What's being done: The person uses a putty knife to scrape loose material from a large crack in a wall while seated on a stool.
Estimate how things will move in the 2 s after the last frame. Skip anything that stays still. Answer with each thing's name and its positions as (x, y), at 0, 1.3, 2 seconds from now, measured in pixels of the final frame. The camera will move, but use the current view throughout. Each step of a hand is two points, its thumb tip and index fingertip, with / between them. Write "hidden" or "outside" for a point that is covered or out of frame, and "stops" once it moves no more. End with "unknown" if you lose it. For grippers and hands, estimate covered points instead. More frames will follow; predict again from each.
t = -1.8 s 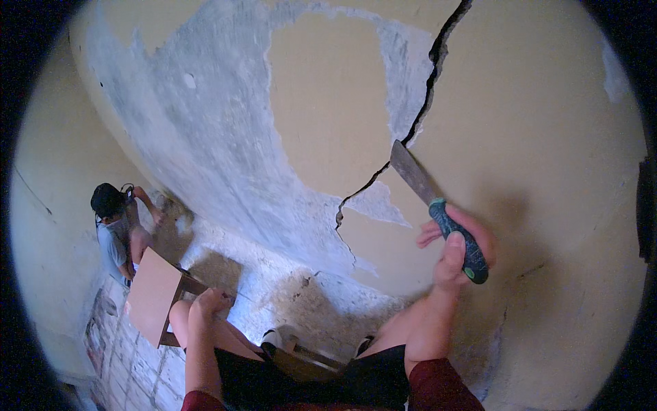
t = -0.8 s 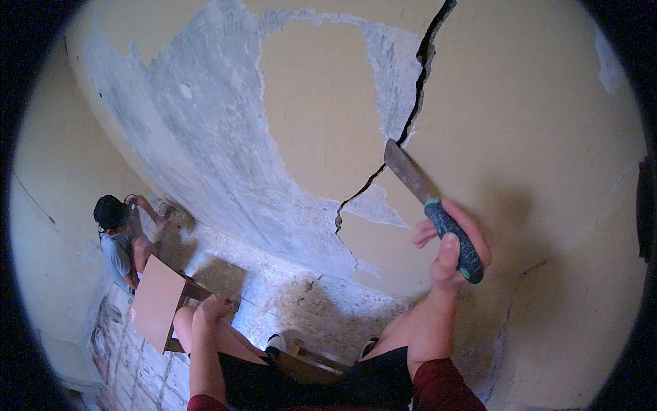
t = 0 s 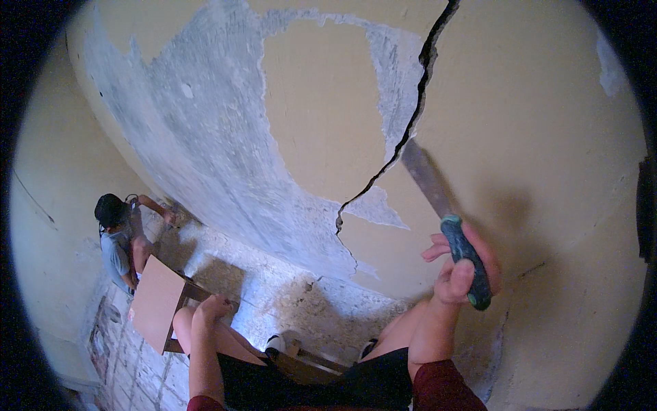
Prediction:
right hand: (461, 260)/(458, 219) (473, 253)/(468, 219) (455, 253)/(451, 222)

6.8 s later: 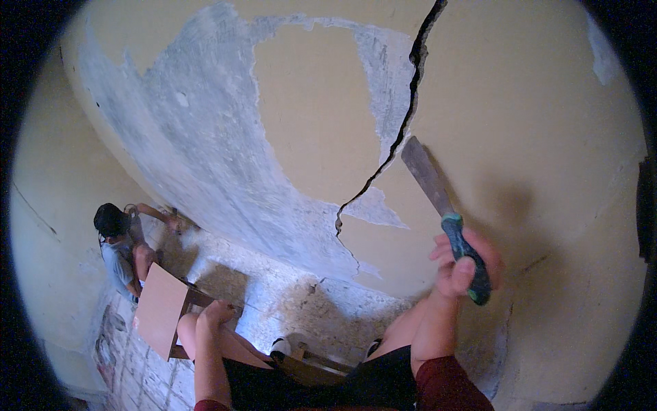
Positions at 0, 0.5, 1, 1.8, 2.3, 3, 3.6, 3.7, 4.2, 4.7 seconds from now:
putty knife with green and black handle: (450, 219) (439, 214) (425, 209) (459, 216) (425, 212) (456, 217) (460, 216) (435, 207) (409, 219) (427, 202)
right hand: (457, 257)/(456, 227) (451, 248)/(454, 217) (455, 247)/(452, 217) (462, 245)/(460, 218) (449, 247)/(453, 217) (460, 260)/(465, 226) (457, 266)/(463, 227) (457, 255)/(460, 218) (422, 263)/(428, 228) (455, 253)/(461, 219)

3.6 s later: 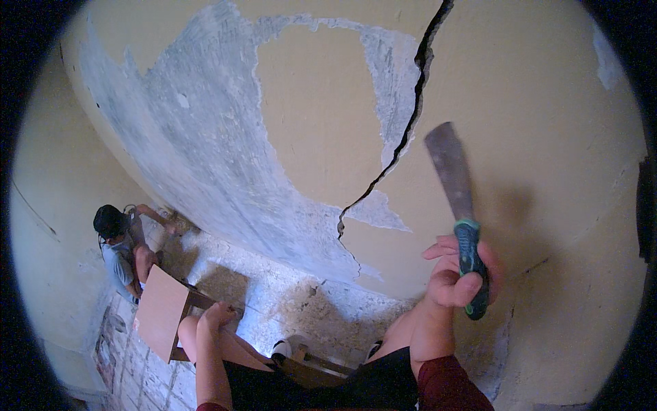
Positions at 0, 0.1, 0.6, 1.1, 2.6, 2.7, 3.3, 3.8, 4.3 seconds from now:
putty knife with green and black handle: (465, 221) (440, 211) (414, 224) (433, 206) (428, 211) (425, 211) (427, 207) (472, 236) (427, 205)
right hand: (462, 271)/(468, 232) (462, 259)/(465, 223) (427, 267)/(434, 232) (460, 258)/(466, 224) (445, 242)/(444, 215) (447, 245)/(447, 218) (449, 260)/(458, 224) (472, 281)/(479, 243) (455, 245)/(452, 210)

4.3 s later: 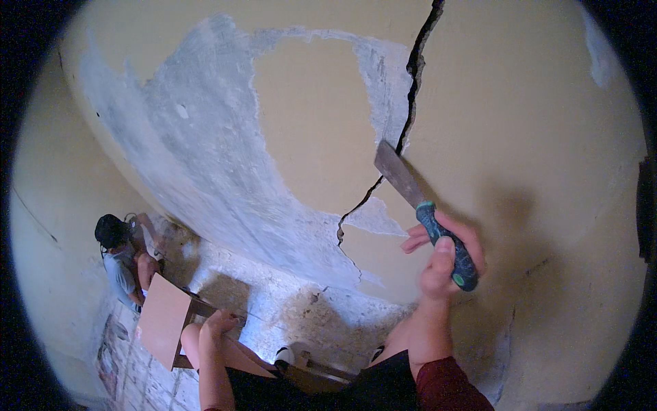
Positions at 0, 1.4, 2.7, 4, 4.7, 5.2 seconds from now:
putty knife with green and black handle: (425, 211) (463, 221) (461, 222) (431, 203) (433, 211) (420, 208)
right hand: (453, 249)/(450, 214) (464, 269)/(470, 233) (454, 267)/(459, 235) (450, 244)/(450, 212) (445, 246)/(446, 211) (420, 240)/(434, 212)

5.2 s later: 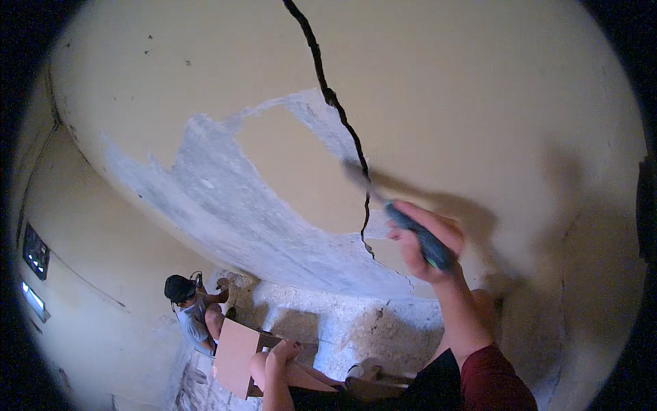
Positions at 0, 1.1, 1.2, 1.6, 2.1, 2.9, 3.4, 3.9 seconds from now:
putty knife with green and black handle: (393, 211) (415, 220) (434, 212) (405, 214) (419, 211) (395, 205) (428, 212) (427, 224)
left hand: (289, 348)/(286, 358) (294, 350)/(288, 362) (296, 349)/(289, 361) (293, 349)/(287, 360) (298, 341)/(295, 342) (302, 338)/(300, 338) (303, 342)/(300, 342) (296, 347)/(295, 349)
right hand: (404, 239)/(407, 210) (417, 244)/(425, 216) (426, 241)/(432, 213) (415, 242)/(413, 225) (416, 244)/(419, 216) (409, 237)/(411, 209) (421, 242)/(424, 208) (439, 251)/(442, 219)

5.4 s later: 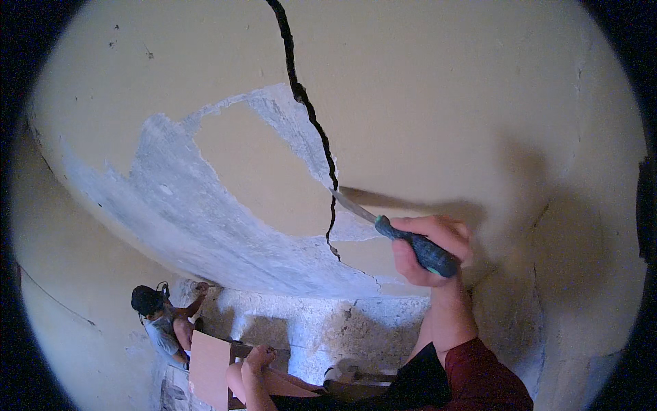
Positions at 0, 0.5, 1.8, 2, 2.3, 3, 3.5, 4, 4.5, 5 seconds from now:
putty knife with green and black handle: (387, 227) (386, 238) (383, 214) (398, 213) (404, 215) (380, 224) (390, 211) (421, 174) (395, 184) (391, 170)
left hand: (269, 351)/(269, 349) (267, 352)/(266, 350) (273, 364)/(266, 361) (272, 364)/(267, 361) (273, 361)/(268, 358) (272, 362)/(268, 359) (276, 357)/(275, 355) (271, 362)/(271, 360) (273, 362)/(269, 360) (268, 358)/(266, 357)
right hand: (399, 245)/(399, 227) (393, 253)/(399, 234) (403, 235)/(405, 212) (406, 231)/(413, 205) (410, 229)/(421, 207) (374, 249)/(386, 222) (401, 224)/(409, 199) (438, 181)/(438, 165) (407, 202)/(421, 173) (403, 189)/(414, 171)

